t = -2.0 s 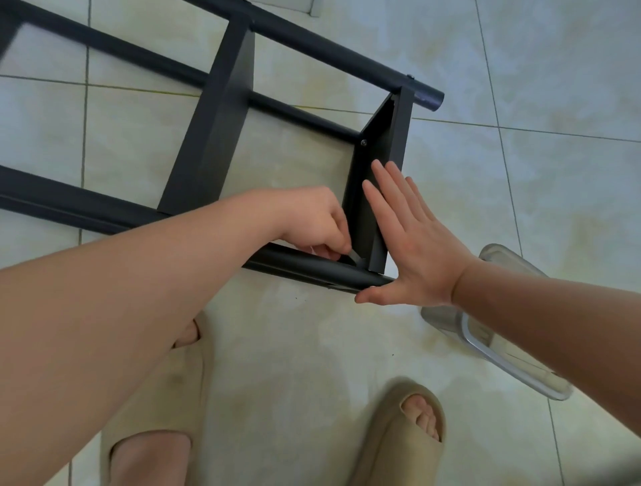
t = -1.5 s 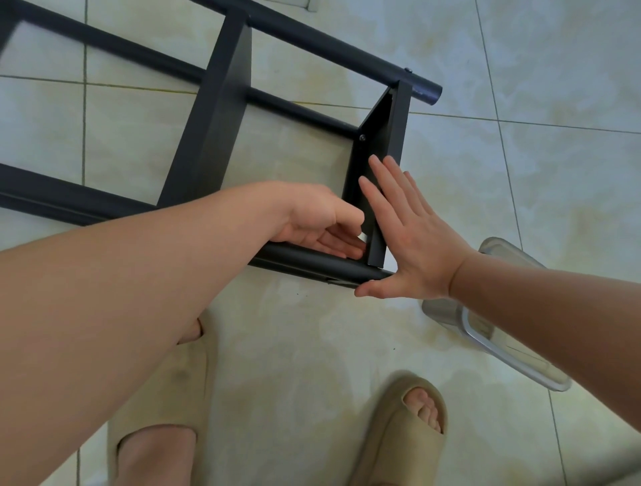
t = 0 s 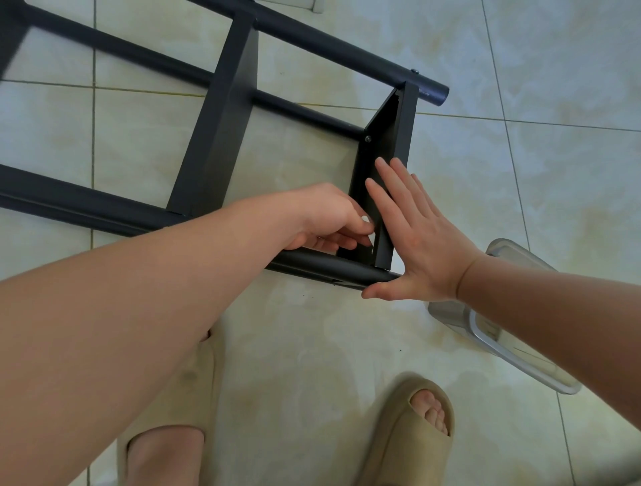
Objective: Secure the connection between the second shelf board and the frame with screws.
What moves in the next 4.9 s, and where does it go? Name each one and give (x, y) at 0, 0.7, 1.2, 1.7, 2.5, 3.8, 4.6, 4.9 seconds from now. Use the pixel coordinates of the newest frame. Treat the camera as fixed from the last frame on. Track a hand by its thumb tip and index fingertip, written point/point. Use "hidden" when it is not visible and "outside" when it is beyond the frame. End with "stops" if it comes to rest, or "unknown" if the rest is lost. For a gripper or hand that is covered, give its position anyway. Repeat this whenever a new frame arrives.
small silver wrench: (371, 233) (370, 232) (363, 238) (360, 251) (369, 228) (372, 228) (367, 236) (362, 239)
left hand: (371, 228)/(372, 226) (369, 223)/(366, 229) (356, 230)/(358, 237) (352, 253)/(352, 259) (366, 223)/(370, 231) (376, 222)/(371, 225) (359, 229)/(362, 233) (354, 234)/(357, 241)

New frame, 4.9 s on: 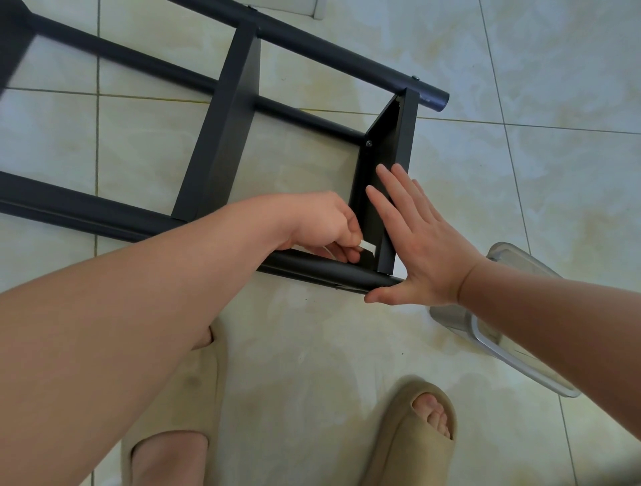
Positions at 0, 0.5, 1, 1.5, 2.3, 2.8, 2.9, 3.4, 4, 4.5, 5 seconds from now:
small silver wrench: (365, 245) (363, 256) (370, 245) (373, 231) (372, 237) (367, 241) (366, 242) (362, 248) (359, 252) (370, 243) (373, 229)
left hand: (356, 240)/(359, 246) (356, 258)/(357, 260) (373, 237)/(370, 239) (377, 224)/(374, 219) (369, 226)/(370, 234) (358, 232)/(362, 238) (358, 233)/(361, 239) (350, 244)/(354, 252) (350, 256)/(356, 251) (372, 236)/(370, 237) (374, 222)/(374, 224)

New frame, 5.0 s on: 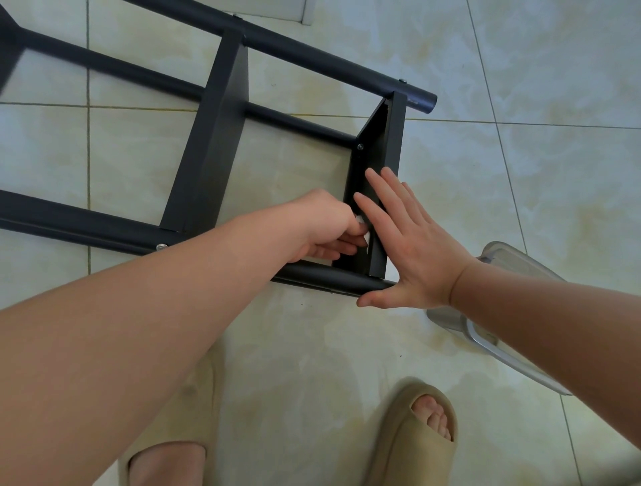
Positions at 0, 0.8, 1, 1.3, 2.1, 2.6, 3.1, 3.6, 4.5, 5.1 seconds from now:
small silver wrench: (365, 233) (365, 237) (363, 241) (360, 244) (354, 256) (353, 254) (362, 246) (363, 237) (362, 244) (357, 250)
left hand: (366, 226)/(366, 227) (368, 227)/(367, 235) (361, 228)/(362, 238) (354, 232)/(360, 241) (344, 254)/(348, 265) (345, 255)/(350, 255) (365, 235)/(363, 236) (364, 226)/(363, 231) (356, 234)/(363, 243) (347, 246)/(356, 253)

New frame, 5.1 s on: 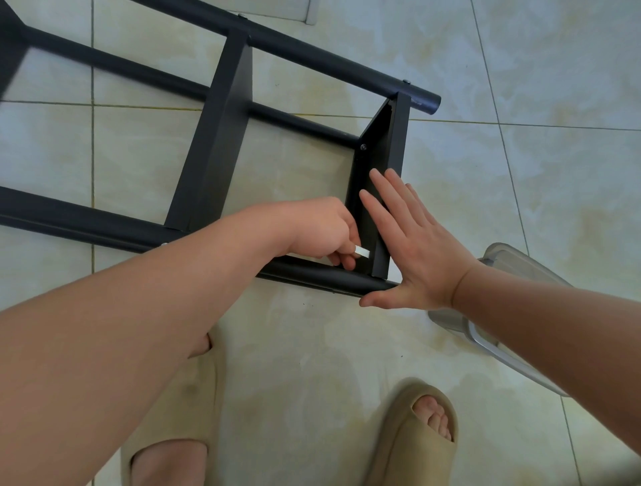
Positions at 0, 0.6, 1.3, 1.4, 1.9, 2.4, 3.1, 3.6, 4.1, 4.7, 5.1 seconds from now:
small silver wrench: (360, 251) (359, 261) (366, 247) (367, 241) (367, 233) (367, 237) (362, 246) (358, 255) (355, 260) (365, 244) (367, 234)
left hand: (350, 246)/(359, 254) (352, 266)/(355, 265) (370, 237)/(369, 235) (372, 235)/(369, 230) (373, 222)/(371, 225) (368, 225)/(368, 229) (354, 237)/(362, 242) (345, 252)/(352, 261) (350, 261)/(355, 257) (369, 232)/(367, 234) (373, 224)/(375, 228)

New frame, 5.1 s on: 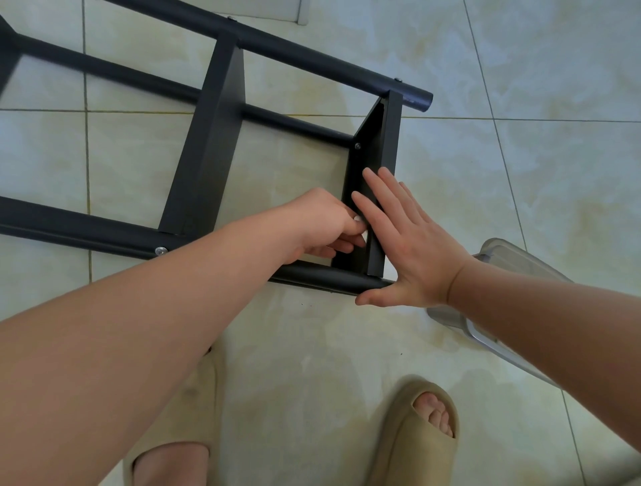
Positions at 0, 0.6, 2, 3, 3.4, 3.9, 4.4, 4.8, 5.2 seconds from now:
small silver wrench: (363, 233) (362, 239) (354, 255) (357, 245) (362, 235) (363, 235) (360, 242) (358, 247) (355, 253)
left hand: (368, 222)/(370, 227) (362, 230)/(361, 237) (342, 255)/(348, 263) (360, 238)/(360, 238) (366, 232)/(363, 229) (365, 227)/(367, 235) (354, 235)/(364, 240) (348, 242)/(357, 248) (342, 253)/(351, 261)

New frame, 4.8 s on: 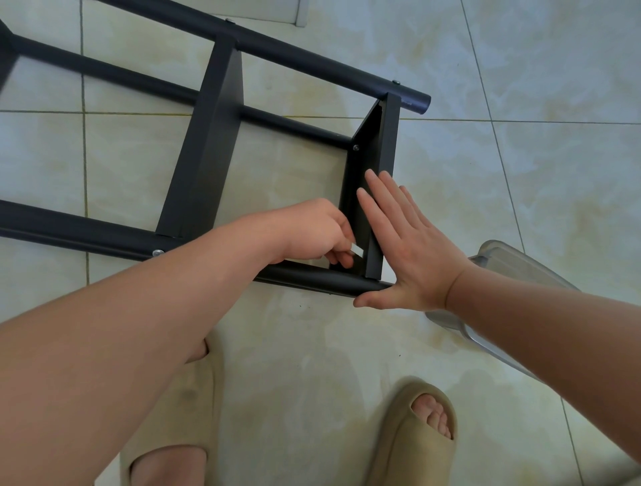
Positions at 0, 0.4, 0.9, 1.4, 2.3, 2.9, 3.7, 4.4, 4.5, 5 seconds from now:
small silver wrench: (356, 250) (353, 256) (344, 262) (334, 58) outside (329, 359) outside outside outside outside
black three-tier shelf rack: (203, 148) (203, 149) (204, 147) (198, 151) (181, 162) (123, 367) outside outside outside outside
left hand: (346, 244)/(355, 250) (340, 255)/(349, 263) (333, 262)/(333, 267) (318, 63)/(312, 73) outside (275, 373)/(283, 375) outside outside outside outside
right hand: (347, 292)/(364, 188) (346, 291)/(363, 188) (347, 297)/(360, 190) (389, 135)/(411, 57) (422, 69)/(428, 61) (437, 485)/(484, 455) outside outside outside outside

